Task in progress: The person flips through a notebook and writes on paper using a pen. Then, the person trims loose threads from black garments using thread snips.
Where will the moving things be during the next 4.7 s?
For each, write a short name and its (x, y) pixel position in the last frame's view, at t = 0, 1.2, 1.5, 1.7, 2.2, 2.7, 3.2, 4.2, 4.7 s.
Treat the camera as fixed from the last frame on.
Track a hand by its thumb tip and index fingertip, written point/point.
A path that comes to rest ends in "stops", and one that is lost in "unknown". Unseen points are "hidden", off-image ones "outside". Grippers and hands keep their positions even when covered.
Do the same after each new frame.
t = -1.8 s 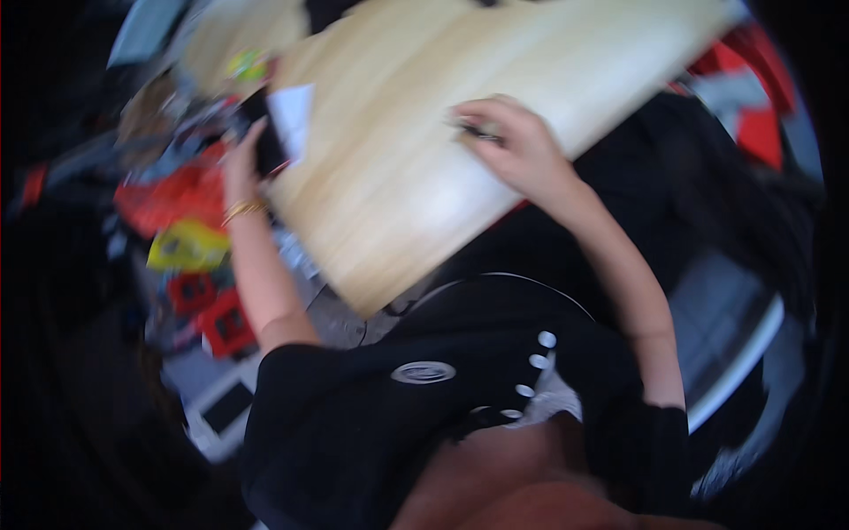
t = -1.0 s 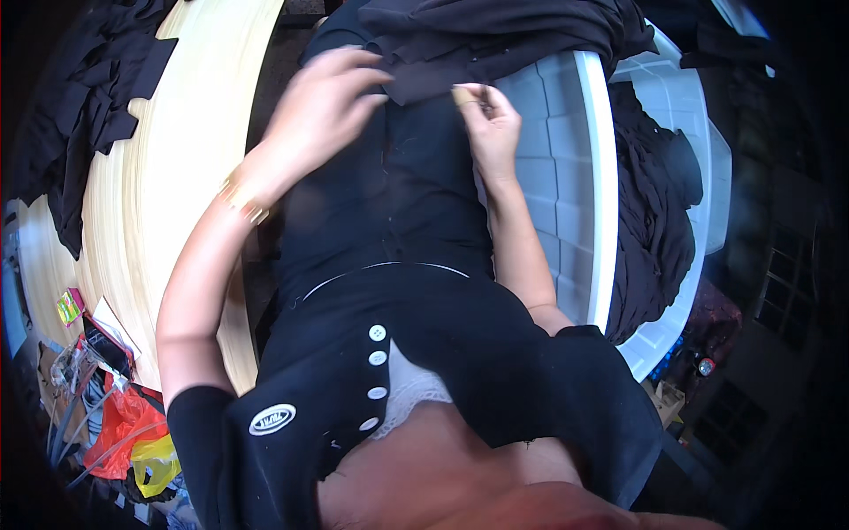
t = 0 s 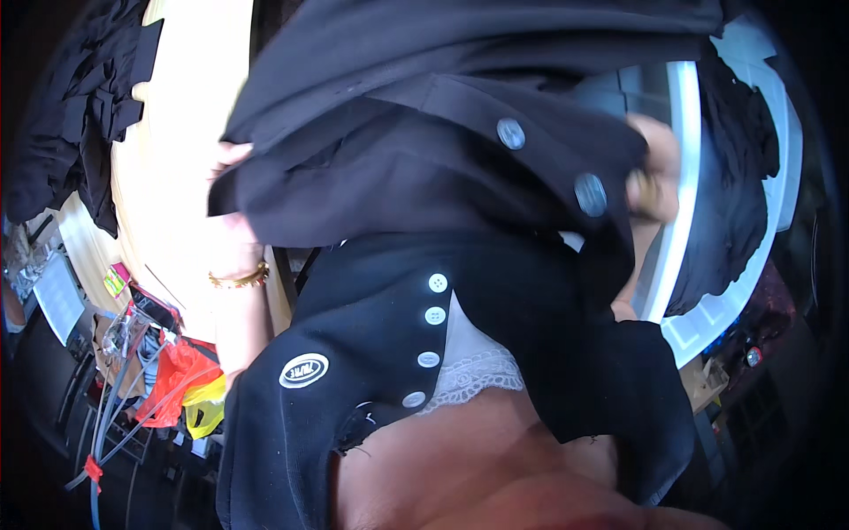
black thread snips: hidden (614, 87) (645, 128) (588, 112) (581, 99) (580, 89) (634, 114) (551, 96) (567, 97)
black buttoned garment: (444, 132) (490, 93) (501, 82) (511, 83) (515, 89) (510, 98) (511, 103) (482, 105) (368, 31)
left hand: (242, 154)/(241, 141) (477, 61)/(491, 59) (489, 53)/(506, 46) (518, 51)/(538, 51) (526, 59)/(544, 52) (534, 69)/(552, 62) (514, 56)/(538, 55) (507, 77)/(524, 64) unknown
right hand: (615, 195)/(602, 152) (595, 86)/(607, 63) (604, 128)/(636, 89) (562, 116)/(585, 70) (561, 106)/(582, 69) (570, 104)/(578, 72) (594, 103)/(606, 88) (552, 115)/(554, 84) (640, 121)/(660, 94)

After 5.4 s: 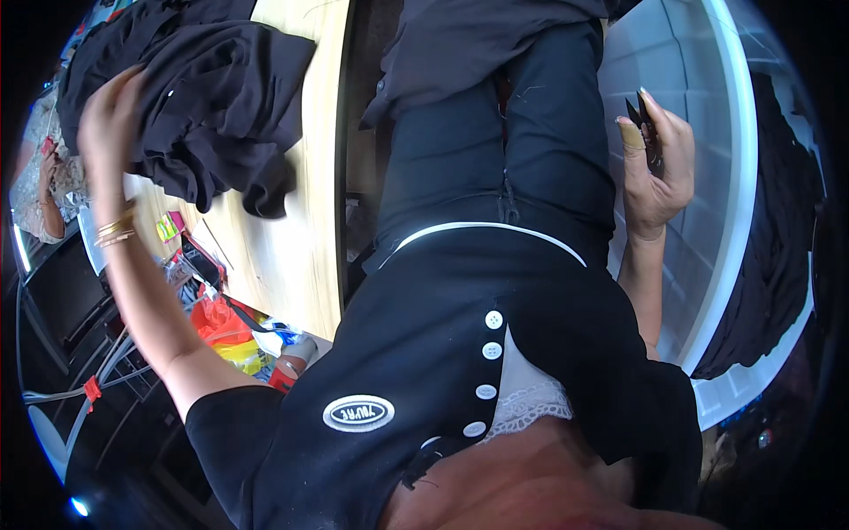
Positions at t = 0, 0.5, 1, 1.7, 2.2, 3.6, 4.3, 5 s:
black thread snips: (646, 132) (563, 133) (527, 131) (635, 109) (577, 103) (572, 103) (607, 105) (639, 108)
black buttoned garment: (464, 40) (464, 40) (442, 86) (519, 109) (517, 120) (504, 121) (458, 51) (222, 129)
left hand: (132, 80)/(133, 69) (449, 100)/(446, 71) (423, 75)/(456, 39) (522, 74)/(535, 73) (531, 77)/(547, 79) (530, 73)/(541, 69) outside outside
right hand: (615, 120)/(639, 95) (527, 150)/(540, 99) (495, 135)/(507, 101) (603, 112)/(624, 69) (567, 114)/(578, 78) (559, 115)/(567, 81) (650, 91)/(653, 67) (619, 106)/(632, 81)

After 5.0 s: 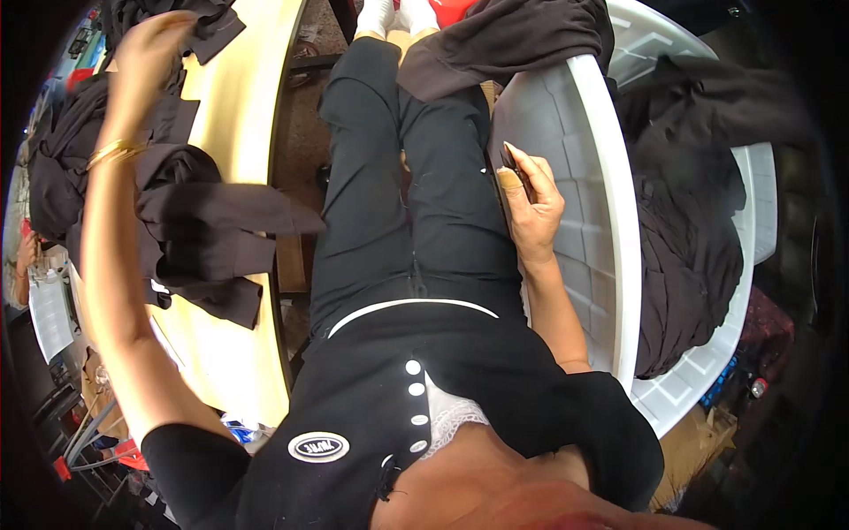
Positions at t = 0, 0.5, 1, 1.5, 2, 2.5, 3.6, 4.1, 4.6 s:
black thread snips: (516, 168) (533, 179) (515, 174) (442, 226) (494, 239) (551, 230) (515, 223) (558, 227) (513, 225)
black buttoned garment: (511, 40) (517, 49) (390, 219) (341, 262) (395, 227) (473, 242) (474, 229) (480, 232) (466, 229)
left hand: (183, 23)/(187, 13) (479, 62)/(476, 59) (276, 132)/(372, 115) (260, 262)/(314, 236) (285, 182)/(305, 167) (472, 227)/(495, 214) (483, 202)/(495, 201) (464, 205)/(476, 202) (471, 209)/(486, 205)
right hand: (498, 172)/(508, 147) (502, 172)/(517, 145) (479, 173)/(525, 122) (411, 253)/(414, 212) (470, 247)/(473, 239) (526, 244)/(518, 235) (505, 233)/(511, 205) (531, 233)/(540, 216) (498, 235)/(505, 206)

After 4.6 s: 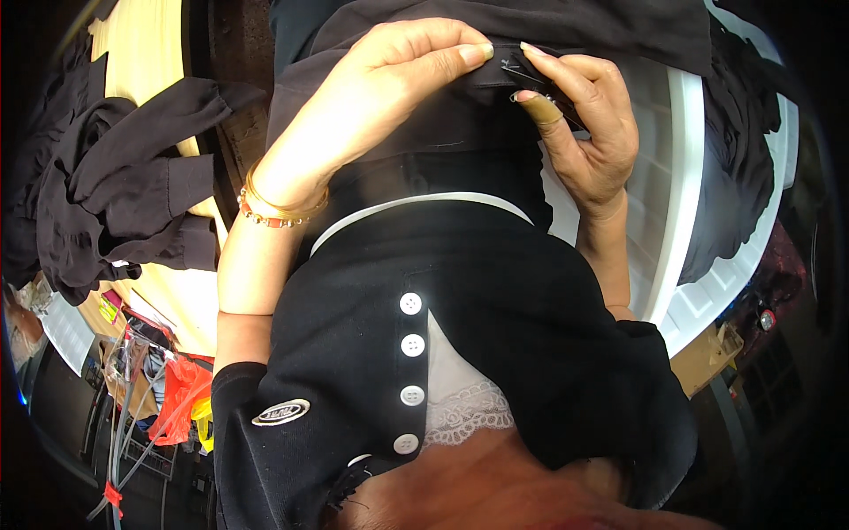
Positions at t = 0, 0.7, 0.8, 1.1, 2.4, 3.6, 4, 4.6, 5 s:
black thread snips: (541, 85) hidden hidden hidden (472, 105) (528, 81) outside (527, 129) (610, 179)
black buttoned garment: (471, 86) (505, 46) (485, 44) (179, 109) (133, 172) stops
black buttoned garment: hidden hidden hidden hidden hidden outside outside (414, 79) (513, 124)
left hand: (475, 60)/(496, 57) (366, 40)/(395, 39) (297, 1)/(337, 3) unknown
right hand: (519, 98)/(528, 56) (611, 72)/(621, 38) (618, 81)/(630, 48) (535, 92)/(549, 59) (445, 113)/(445, 77) (478, 76)/(497, 27) outside (492, 158)/(514, 148) (560, 162)/(577, 155)

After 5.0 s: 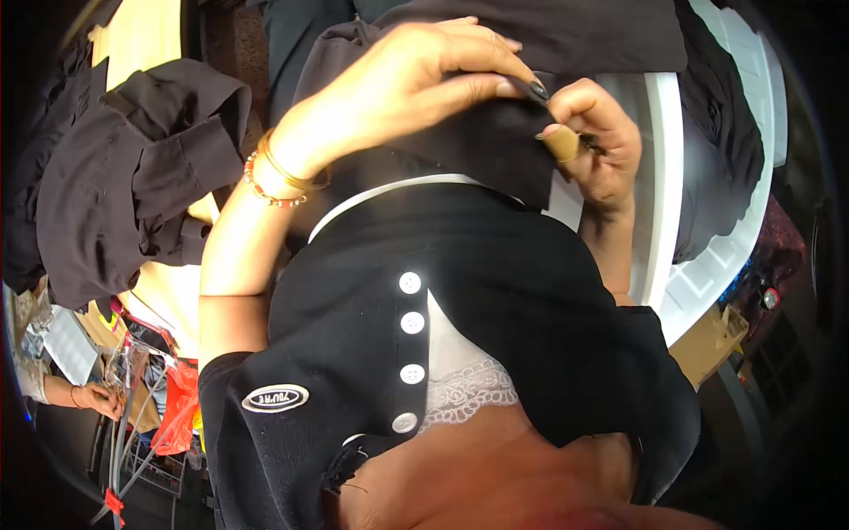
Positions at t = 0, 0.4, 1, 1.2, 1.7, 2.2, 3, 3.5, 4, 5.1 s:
black thread snips: (584, 139) (592, 95) (562, 76) (575, 77) (632, 89) (566, 84) (551, 68) (588, 89) (454, 150) (473, 117)
black buttoned garment: (491, 106) (500, 78) (504, 76) (503, 74) (532, 62) (517, 65) (511, 66) outside hidden (99, 191)
left hand: (497, 94)/(532, 77) (509, 37)/(524, 42) (505, 40)/(520, 39) (514, 41)/(527, 43) (516, 45)/(521, 49) (526, 38)/(555, 32) (522, 28)/(548, 11) outside unknown
right hand: (533, 129)/(548, 119) (545, 102)/(575, 52) (542, 83)/(558, 49) (547, 82)/(564, 49) (586, 82)/(602, 77) (537, 87)/(552, 51) (545, 82)/(547, 52) (551, 92)/(574, 49) (434, 163)/(410, 124) (452, 141)/(455, 90)

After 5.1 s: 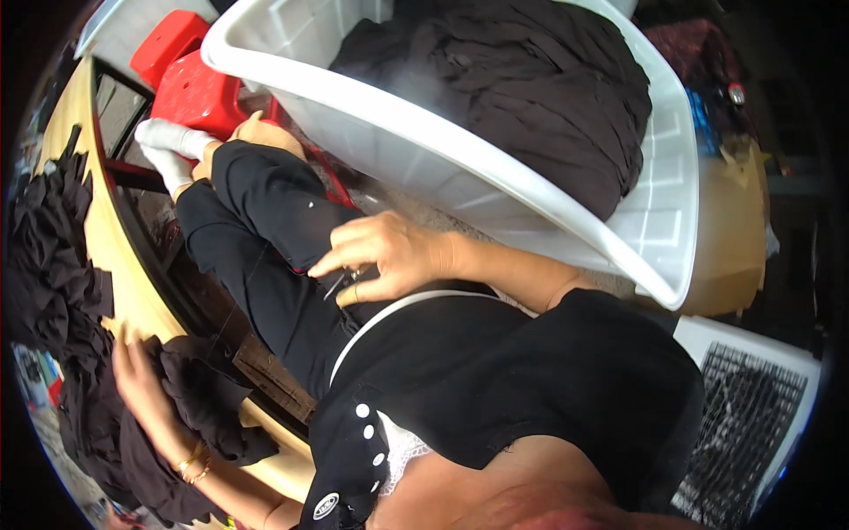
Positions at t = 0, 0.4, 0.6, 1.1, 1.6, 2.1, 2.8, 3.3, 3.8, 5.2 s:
black thread snips: (348, 277) (414, 224) (388, 203) (413, 174) (416, 154) (422, 271) (408, 247) (397, 234) (378, 231) (373, 207)
black buttoned garment: hidden hidden hidden hidden hidden hidden hidden (236, 136) (256, 117) (302, 188)
left hand: (135, 339)/(128, 326) (322, 314)/(343, 332) (319, 402)/(338, 408) (293, 384)/(316, 390) (265, 386)/(287, 384) (346, 269)/(349, 234) (221, 211)/(188, 187) (220, 224)/(192, 216) (238, 212)/(227, 205) (258, 209)/(263, 183)
right hand: (350, 299)/(323, 273) (391, 247)/(370, 224) (380, 198)/(350, 196) (424, 148)/(375, 160) (431, 133)/(394, 146) (444, 303)/(395, 291) (393, 273)/(391, 279) (390, 265)/(387, 267) (355, 247)/(363, 262) (353, 239)/(343, 229)

